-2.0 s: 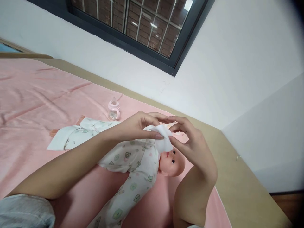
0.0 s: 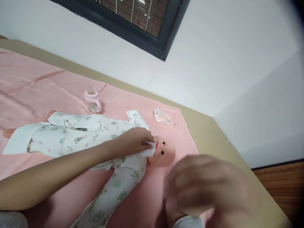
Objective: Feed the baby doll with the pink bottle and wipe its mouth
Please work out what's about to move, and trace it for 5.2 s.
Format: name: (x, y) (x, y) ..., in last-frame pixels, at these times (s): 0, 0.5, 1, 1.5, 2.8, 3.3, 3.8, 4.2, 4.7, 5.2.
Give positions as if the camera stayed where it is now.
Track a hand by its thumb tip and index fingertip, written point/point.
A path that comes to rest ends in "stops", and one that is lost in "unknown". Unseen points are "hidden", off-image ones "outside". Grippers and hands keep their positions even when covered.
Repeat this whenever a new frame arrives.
white wet wipe: (150, 148) (149, 147) (151, 144) (152, 140) (156, 140) (154, 139) (154, 143) (154, 145) (152, 147) (153, 142)
left hand: (149, 145)/(148, 150) (147, 143)/(149, 147) (148, 141)/(151, 144) (149, 137)/(153, 144) (146, 140)/(157, 146) (145, 138)/(156, 143) unknown
right hand: outside/(180, 226) (164, 122)/(161, 126) (161, 123)/(159, 127) (161, 122)/(158, 125) (162, 122)/(159, 123) stops

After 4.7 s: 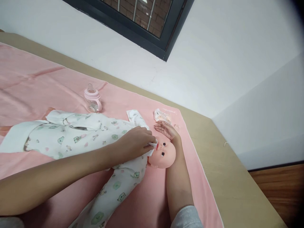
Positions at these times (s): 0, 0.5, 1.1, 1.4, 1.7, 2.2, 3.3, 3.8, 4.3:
white wet wipe: (152, 148) (153, 142) (155, 141) (155, 140) (156, 142) (156, 143) (143, 114) (143, 122) (168, 111)
left hand: (150, 144)/(150, 149) (151, 141)/(152, 144) (151, 139)/(156, 142) (149, 138)/(156, 141) (149, 139)/(157, 144) (150, 141)/(158, 145) (139, 118)/(144, 120) (140, 119)/(146, 119) (114, 83)/(116, 74)
right hand: (162, 122)/(159, 122) (162, 122)/(159, 122) (162, 122)/(159, 122) (162, 122)/(159, 122) (162, 122)/(159, 122) (162, 122)/(158, 122) (166, 120)/(160, 123) (152, 125)/(144, 126) (174, 113)/(172, 110)

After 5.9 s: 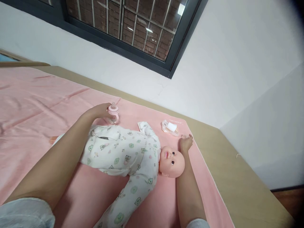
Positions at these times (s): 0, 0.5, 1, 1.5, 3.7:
pink baby bottle: (113, 113) (117, 108) (149, 118) (155, 125) (189, 134)
clear bottle cap: (185, 136) (192, 134) (187, 115) (164, 120) (194, 130)
left hand: (115, 117)/(115, 111) (119, 113)/(119, 103) (149, 125)/(148, 104) (157, 133)/(155, 109) unknown
right hand: (183, 137)/(190, 135) (187, 132)/(195, 132) (183, 120)/(192, 107) (160, 127)/(166, 109) (187, 132)/(197, 129)

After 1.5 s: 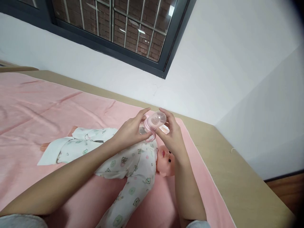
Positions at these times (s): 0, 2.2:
pink baby bottle: (149, 125) (185, 132)
clear bottle cap: (158, 120) (190, 128)
right hand: (155, 127)/(159, 109) (183, 130)/(192, 127)

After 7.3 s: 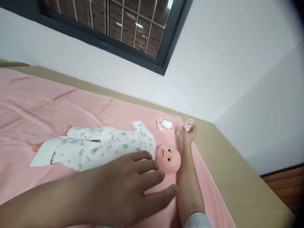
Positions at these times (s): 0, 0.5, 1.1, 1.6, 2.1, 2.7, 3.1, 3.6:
pink baby bottle: (185, 128) (180, 116) (147, 121) (144, 119) (108, 101) (103, 108) (102, 115) (103, 113)
clear bottle cap: (190, 124) (187, 109) (155, 114) (179, 110) (189, 122) (180, 135) stops
left hand: (158, 192)/(177, 197) (151, 137)/(161, 124) (149, 131)/(152, 106) (142, 126)/(146, 104) (110, 97)/(108, 93) (105, 111)/(102, 99) (102, 117)/(98, 106) (102, 117)/(95, 97)
right hand: (184, 126)/(193, 123) (179, 115)/(192, 106) (145, 126)/(160, 106) (170, 119)/(180, 104) (183, 123)/(189, 122) (177, 133)/(185, 132) (182, 131)/(185, 132) (189, 132)/(187, 132)

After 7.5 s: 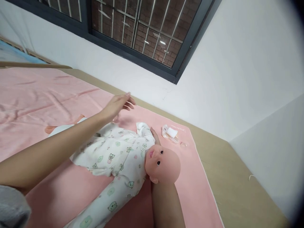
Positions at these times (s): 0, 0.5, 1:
pink baby bottle: (115, 117) (117, 113) (119, 109)

